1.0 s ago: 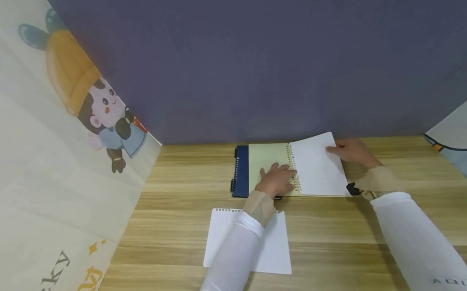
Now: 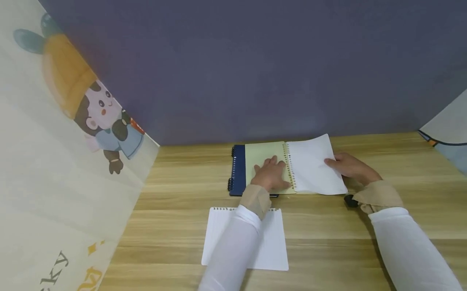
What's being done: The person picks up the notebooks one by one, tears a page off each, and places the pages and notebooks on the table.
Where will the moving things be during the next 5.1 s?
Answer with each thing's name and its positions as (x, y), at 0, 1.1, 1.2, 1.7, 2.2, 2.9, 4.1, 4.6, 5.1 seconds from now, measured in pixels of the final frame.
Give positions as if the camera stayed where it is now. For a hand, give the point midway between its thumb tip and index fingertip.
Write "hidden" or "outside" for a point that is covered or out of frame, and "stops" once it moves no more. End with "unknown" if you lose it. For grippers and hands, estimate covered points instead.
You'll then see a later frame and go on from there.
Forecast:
left hand: (291, 174) (283, 152) (283, 153) (282, 153) (283, 153) (283, 154) (286, 176) (288, 172) (287, 172)
right hand: (328, 162) (329, 168) (332, 169) (334, 169) (334, 169) (333, 172) (331, 171) (333, 173) (336, 173)

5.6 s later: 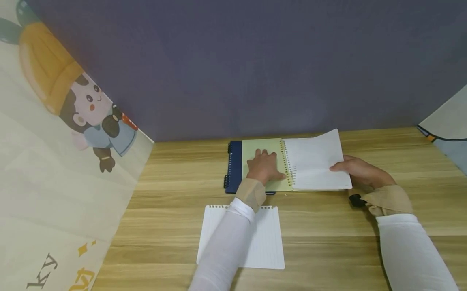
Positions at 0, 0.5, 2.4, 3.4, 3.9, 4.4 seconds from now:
white lined notebook page: (317, 162) (319, 162) hidden (325, 228) (327, 232) (327, 233)

